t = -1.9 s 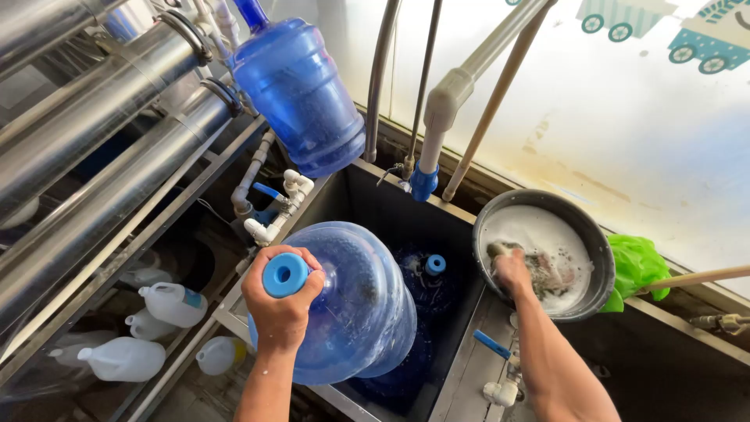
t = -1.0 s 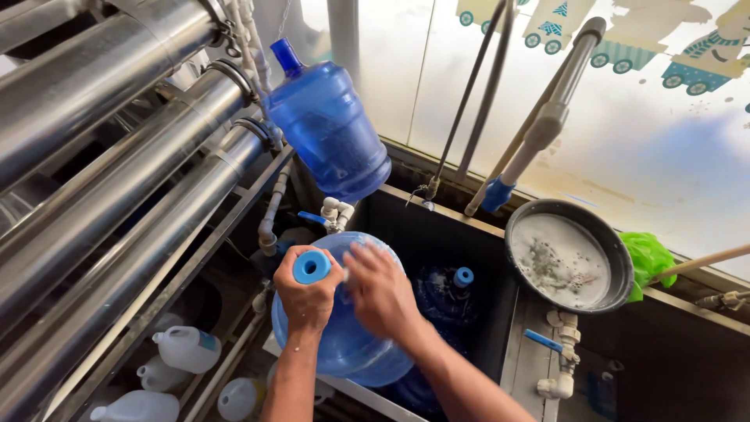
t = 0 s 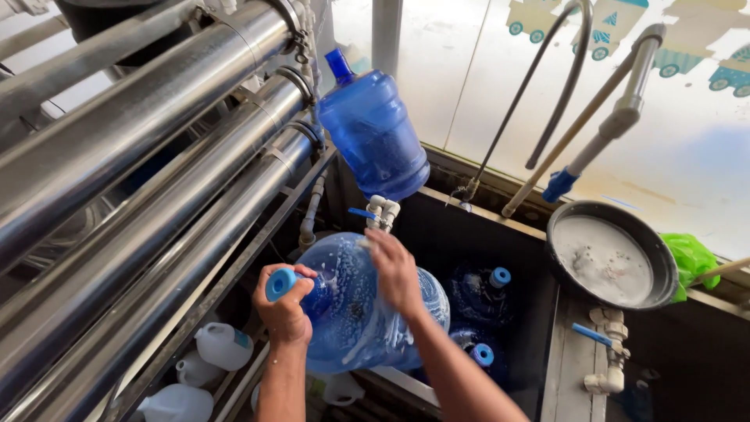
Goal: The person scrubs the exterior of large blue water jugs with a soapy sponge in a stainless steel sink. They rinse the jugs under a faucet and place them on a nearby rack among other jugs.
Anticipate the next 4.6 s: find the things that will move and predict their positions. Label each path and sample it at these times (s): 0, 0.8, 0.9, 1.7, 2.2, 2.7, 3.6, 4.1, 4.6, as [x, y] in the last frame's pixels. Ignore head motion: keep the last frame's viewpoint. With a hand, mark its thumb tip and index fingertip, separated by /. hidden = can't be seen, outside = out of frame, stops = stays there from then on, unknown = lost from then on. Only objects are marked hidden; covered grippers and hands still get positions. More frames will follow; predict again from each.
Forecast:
large blue water jug with light blue cap: [361, 305] [376, 305] [388, 314] [378, 310] [375, 291] [366, 297] [361, 298] [378, 298] [359, 291]
whitish soapy sponge: [368, 243] [358, 275] [363, 271] [394, 244] [384, 284] [408, 233] [393, 262] [388, 223] [372, 303]
left hand: [311, 283]/[297, 275] [330, 277]/[309, 274] [374, 291]/[357, 279] [358, 279]/[343, 270] [376, 255]/[366, 241] [338, 275]/[324, 257] [345, 262]/[330, 250] [376, 287]/[366, 271] [294, 258]/[279, 256]
right hand: [374, 243]/[364, 230] [356, 284]/[352, 257] [367, 250]/[345, 236] [394, 249]/[389, 233] [378, 304]/[379, 273] [410, 242]/[400, 232] [387, 271]/[393, 244] [392, 233]/[378, 226] [359, 308]/[378, 275]

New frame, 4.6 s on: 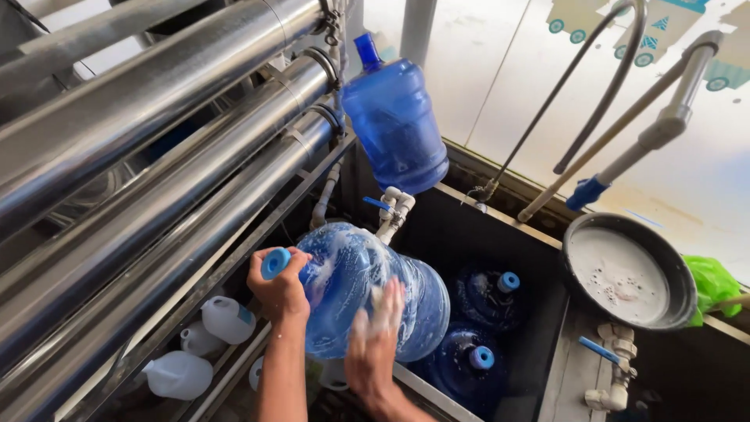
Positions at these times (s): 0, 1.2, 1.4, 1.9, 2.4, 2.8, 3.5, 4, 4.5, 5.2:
large blue water jug with light blue cap: [366, 293] [355, 310] [338, 304] [343, 311] [352, 309] [360, 304] [356, 299] [340, 295] [342, 300] [346, 294]
whitish soapy sponge: [377, 307] [381, 245] [423, 276] [348, 262] [420, 304] [417, 253] [392, 275] [338, 299] [368, 241] [425, 301]
left hand: [305, 252]/[289, 248] [299, 300]/[281, 283] [251, 289]/[233, 277] [256, 283]/[235, 289] [255, 277]/[243, 274] [298, 278]/[286, 259] [269, 255]/[264, 244] [233, 232]/[227, 238] [240, 270]/[239, 255] [237, 235]/[234, 250]
right hand: [364, 311]/[387, 279] [375, 238]/[367, 258] [419, 280]/[418, 262] [342, 262]/[336, 245] [412, 311]/[423, 288] [419, 255]/[410, 243] [387, 273]/[395, 251] [332, 317]/[345, 281] [369, 245]/[366, 251] [418, 309]/[435, 289]

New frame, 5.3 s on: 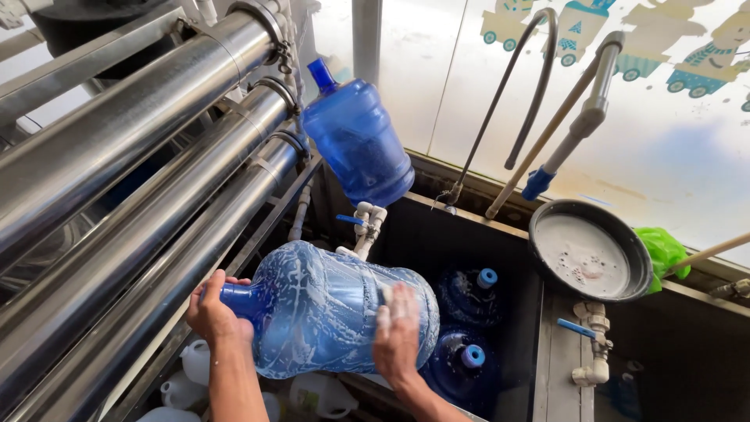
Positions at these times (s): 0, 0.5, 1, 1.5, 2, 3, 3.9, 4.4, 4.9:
large blue water jug with light blue cap: [337, 309] [340, 309] [348, 315] [343, 318] [347, 312] [334, 317] stops
whitish soapy sponge: [388, 300] [376, 254] [357, 303] [411, 277] [333, 276] [366, 250] [372, 260] [348, 321] [380, 256]
left hand: [222, 270]/[219, 285] [227, 273]/[222, 275] [239, 275]/[239, 276] [230, 284]/[228, 286] [271, 275]/[253, 269] [252, 302]/[234, 291] [246, 296]/[226, 299] [241, 290]/[223, 296] [241, 291]/[223, 295]
right hand: [384, 308]/[398, 283] [378, 261]/[368, 253] [356, 313]/[364, 280] [413, 281]/[404, 263] [332, 288]/[323, 255] [366, 247]/[353, 246] [369, 258]/[358, 250] [344, 314]/[350, 282] [377, 252]/[370, 249]

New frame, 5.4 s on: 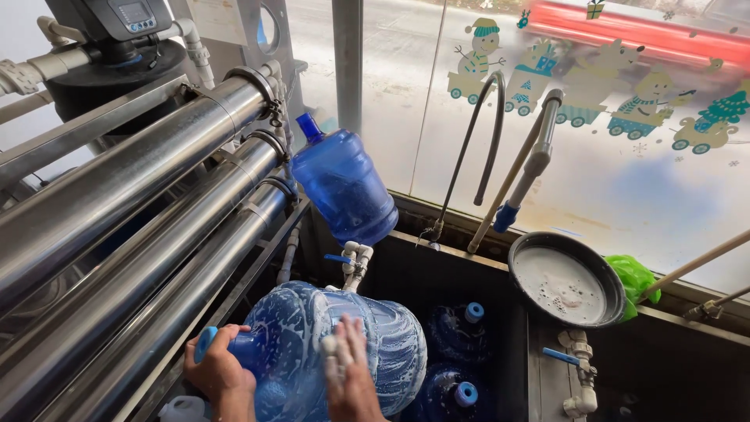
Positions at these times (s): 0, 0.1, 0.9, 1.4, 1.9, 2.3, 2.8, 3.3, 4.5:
large blue water jug with light blue cap: [326, 352] [328, 352] [337, 349] [340, 352] [351, 353] [346, 353] [345, 353] [339, 351] [332, 353]
whitish soapy sponge: [333, 349] [315, 332] [338, 335] [416, 354] [325, 313] [396, 305] [325, 332] [359, 288] [426, 352]
left hand: [240, 331]/[220, 336] [242, 328]/[223, 327] [252, 327]/[242, 331] [256, 317]/[244, 322] [307, 325]/[286, 320] [285, 328]/[268, 321] [263, 328]/[248, 334] [269, 338]/[254, 320] [231, 324]/[224, 325]
right hand: [329, 353]/[341, 317] [309, 333]/[313, 301] [336, 339]/[339, 310] [416, 347]/[422, 336] [318, 316]/[312, 315] [397, 311]/[387, 301] [319, 341]/[319, 316] [361, 290]/[353, 286] [427, 348]/[432, 333]

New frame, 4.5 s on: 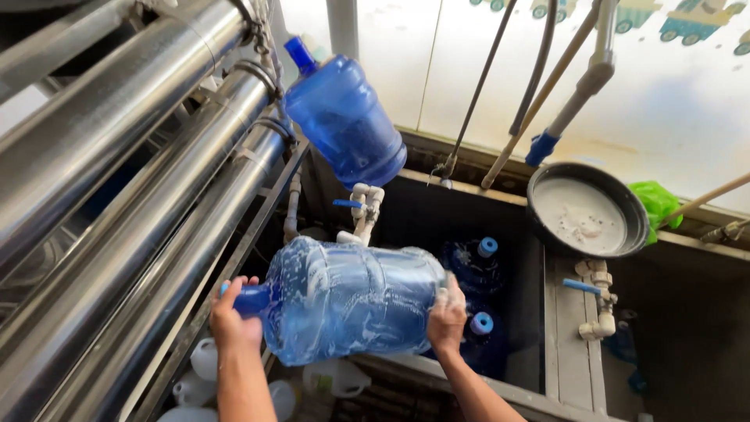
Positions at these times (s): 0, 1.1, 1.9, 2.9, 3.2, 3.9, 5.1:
large blue water jug with light blue cap: [349, 301] [359, 294] [441, 210] [419, 230] [416, 236] [428, 228] [428, 228]
whitish soapy sponge: [444, 293] [453, 286] [488, 261] [475, 260] [493, 279] [486, 277] outside
left hand: [240, 281]/[233, 282] [290, 253]/[279, 263] [474, 165]/[456, 156] [447, 223]/[444, 209] [436, 219]/[431, 210] [445, 245]/[441, 239] outside
right hand: [446, 290]/[450, 274] [455, 279]/[443, 285] [490, 255]/[481, 259] [474, 252]/[466, 252] [495, 270]/[485, 270] [482, 277]/[480, 272] outside

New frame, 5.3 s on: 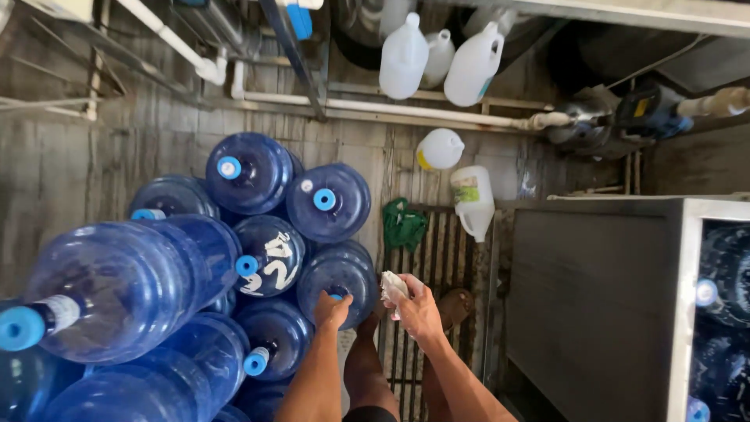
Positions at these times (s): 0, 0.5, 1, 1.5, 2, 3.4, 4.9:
large blue water jug with light blue cap: [337, 285] [398, 300] outside hidden outside outside outside
whitish soapy sponge: [393, 291] [494, 271] outside outside outside outside outside
left hand: [351, 295]/[330, 294] [415, 328]/[389, 301] unknown
right hand: [388, 286]/[384, 287] [474, 274]/[466, 263] outside outside outside outside outside

